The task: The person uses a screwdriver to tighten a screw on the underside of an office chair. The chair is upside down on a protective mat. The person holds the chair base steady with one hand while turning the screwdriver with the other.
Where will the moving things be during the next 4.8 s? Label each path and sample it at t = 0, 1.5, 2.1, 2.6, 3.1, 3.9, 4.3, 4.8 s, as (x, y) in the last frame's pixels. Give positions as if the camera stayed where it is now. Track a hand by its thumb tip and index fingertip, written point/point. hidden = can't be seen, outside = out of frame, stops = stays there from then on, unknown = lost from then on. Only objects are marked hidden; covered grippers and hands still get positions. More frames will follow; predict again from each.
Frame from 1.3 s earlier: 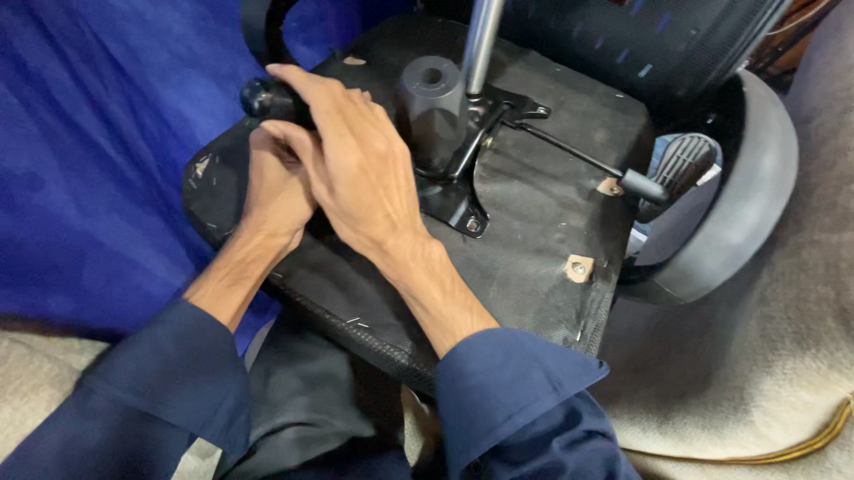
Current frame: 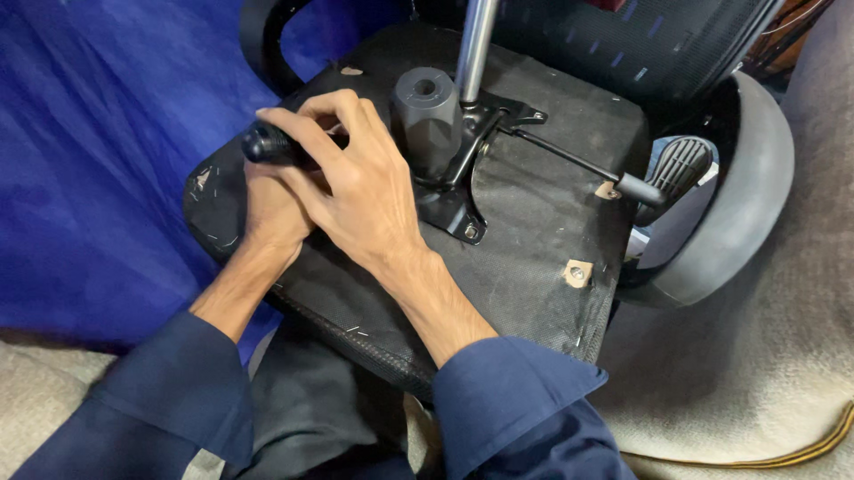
black-handled screwdriver: (304, 144) (284, 147) (288, 154) (282, 147) (289, 162) (284, 159) (282, 149) (277, 146)
left hand: (339, 157)/(321, 127) (327, 154)/(310, 133) (330, 159)/(319, 127) (318, 140)/(316, 123) (330, 157)/(323, 130) (332, 152)/(328, 131) (343, 156)/(329, 119) (339, 164)/(332, 143)
right hand: (271, 169)/(268, 111) (256, 182)/(259, 110) (247, 190)/(263, 124) (263, 174)/(269, 122) (259, 193)/(265, 131) (262, 182)/(259, 131) (263, 176)/(265, 117) (269, 171)/(265, 119)

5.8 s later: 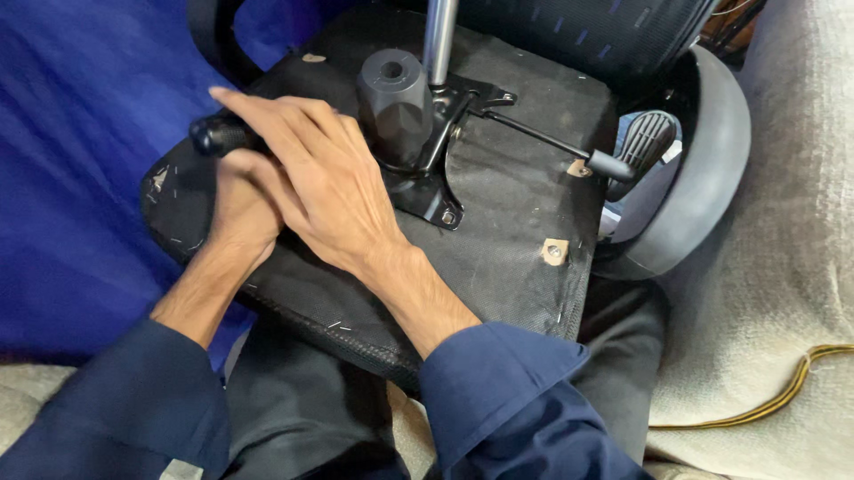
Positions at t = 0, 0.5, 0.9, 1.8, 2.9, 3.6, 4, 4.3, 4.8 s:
black-handled screwdriver: (248, 137) (244, 136) (253, 141) (255, 152) (308, 188) (308, 186) (301, 181) stops
left hand: (312, 159)/(306, 136) (304, 135)/(302, 105) (307, 141)/(292, 121) (292, 146)/(286, 131) (323, 161)/(337, 191) (321, 155)/(328, 191) (327, 155)/(342, 187) (332, 151)/(325, 191) (336, 155)/(322, 181)
right hand: (226, 167)/(221, 105) (225, 160)/(218, 103) (226, 161)/(216, 102) (225, 187)/(208, 116) (305, 195)/(280, 200) (273, 176)/(271, 198) (293, 185)/(274, 193) (275, 178)/(278, 209) (274, 176)/(272, 193)

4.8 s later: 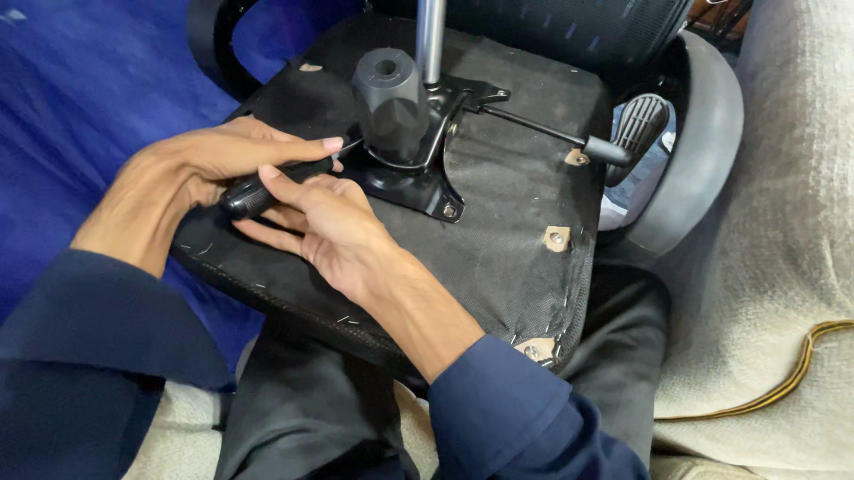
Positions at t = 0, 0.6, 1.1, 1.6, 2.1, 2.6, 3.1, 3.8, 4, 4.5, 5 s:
left hand: (327, 149)/(316, 178) (325, 138)/(307, 173) (327, 142)/(307, 178) (334, 143)/(321, 176) (333, 140)/(323, 178) (327, 139)/(318, 184) (321, 138)/(316, 183) (324, 144)/(313, 185) (332, 150)/(337, 178) (338, 147)/(334, 187) (335, 140)/(335, 169)
right hand: (265, 169)/(264, 187) (277, 166)/(265, 172) (299, 153)/(269, 172) (273, 153)/(263, 177) (272, 141)/(269, 184) (277, 154)/(275, 196) (265, 166)/(266, 182) (271, 153)/(264, 197) (289, 169)/(270, 180) (272, 171)/(269, 192) (277, 178)/(271, 194)

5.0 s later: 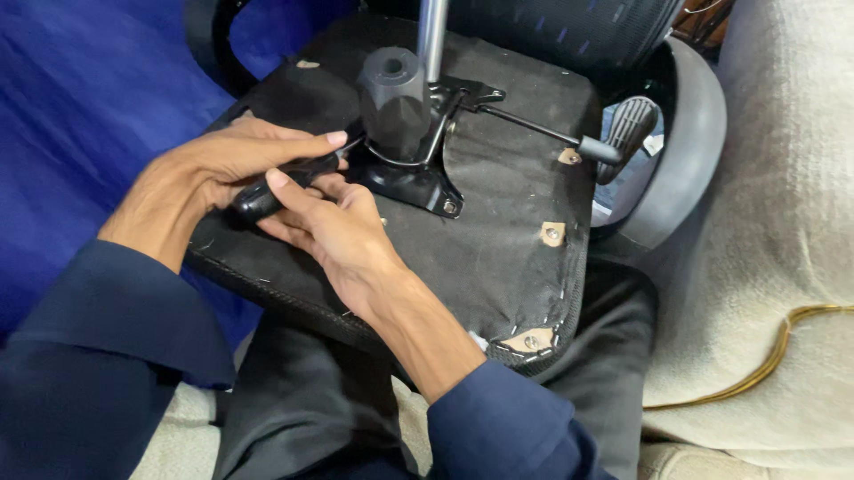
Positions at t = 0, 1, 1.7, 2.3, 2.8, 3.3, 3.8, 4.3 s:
left hand: (336, 138)/(335, 166) (339, 146)/(332, 180) (337, 145)/(343, 171) (334, 145)/(359, 169) (327, 150)/(335, 174) (332, 146)/(337, 170) (335, 152)/(335, 172) (336, 164)/(314, 173)
right hand: (278, 173)/(272, 189) (274, 172)/(283, 189) (289, 178)/(277, 183) (290, 175)/(272, 181) (303, 164)/(270, 179) (282, 160)/(271, 189) (273, 179)/(278, 187) (270, 178)/(273, 191)

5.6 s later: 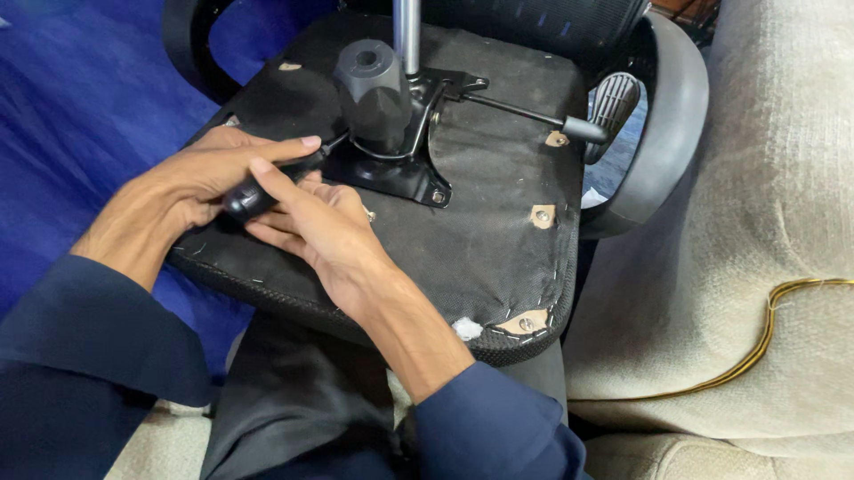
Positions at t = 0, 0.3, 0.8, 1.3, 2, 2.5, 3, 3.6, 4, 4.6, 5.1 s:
left hand: (305, 150)/(291, 184) (312, 140)/(308, 186) (314, 162)/(309, 191) (315, 158)/(307, 193) (311, 152)/(312, 179) (316, 152)/(320, 182) (311, 150)/(320, 178) (312, 146)/(325, 176) (313, 147)/(326, 179) (313, 152)/(318, 186) (312, 151)/(317, 183)
right hand: (264, 165)/(257, 193) (271, 179)/(290, 199) (265, 186)/(263, 202) (250, 174)/(254, 216) (268, 170)/(267, 201) (279, 164)/(262, 197) (278, 164)/(269, 192) (272, 178)/(263, 183) (280, 179)/(264, 184) (271, 180)/(258, 187) (274, 176)/(279, 194)

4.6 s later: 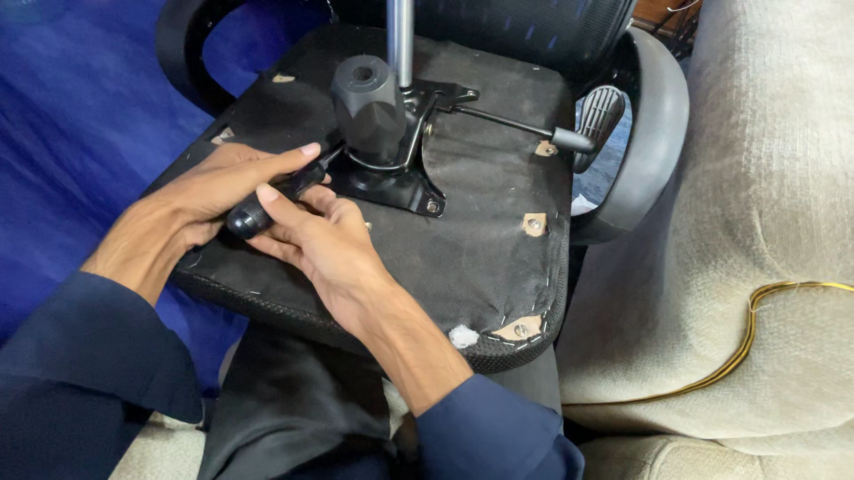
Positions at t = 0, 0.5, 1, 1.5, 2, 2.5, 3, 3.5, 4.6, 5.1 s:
right hand: (268, 187)/(255, 194) (270, 183)/(276, 200) (267, 176)/(255, 200) (280, 170)/(266, 195) (269, 181)/(265, 205) (260, 197)/(258, 205) (265, 185)/(264, 203) (266, 182)/(263, 203) (267, 180)/(266, 202) (265, 194)/(258, 207)

